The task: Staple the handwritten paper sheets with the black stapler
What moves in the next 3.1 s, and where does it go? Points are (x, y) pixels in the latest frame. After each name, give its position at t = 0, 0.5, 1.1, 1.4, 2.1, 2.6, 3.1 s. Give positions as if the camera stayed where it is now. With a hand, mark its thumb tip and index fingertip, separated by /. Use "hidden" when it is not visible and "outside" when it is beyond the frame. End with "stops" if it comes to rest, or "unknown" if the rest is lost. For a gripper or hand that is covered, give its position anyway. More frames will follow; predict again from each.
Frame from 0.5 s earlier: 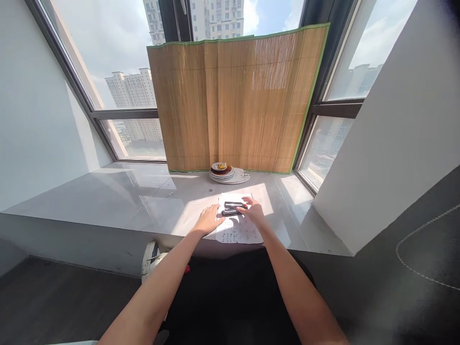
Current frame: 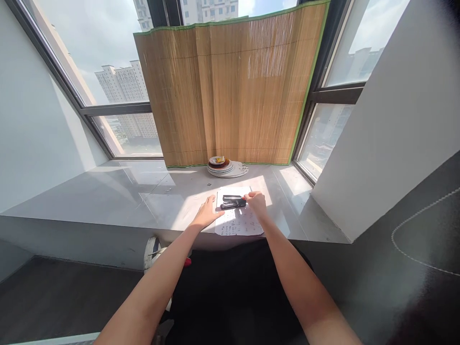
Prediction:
black stapler: (233, 202) (229, 202) (217, 202) (216, 202) (235, 202) (233, 204) (241, 204)
left hand: (223, 213)/(216, 197) (218, 206)/(213, 194) (195, 194)/(207, 197) (196, 193)/(206, 198) (208, 197)/(210, 200) (215, 202)/(213, 206) (215, 204)/(214, 208)
right hand: (246, 198)/(251, 203) (232, 204)/(233, 201) (223, 205)/(216, 205) (220, 207)/(214, 207) (237, 204)/(238, 199) (234, 206)/(234, 199) (217, 208)/(213, 208)

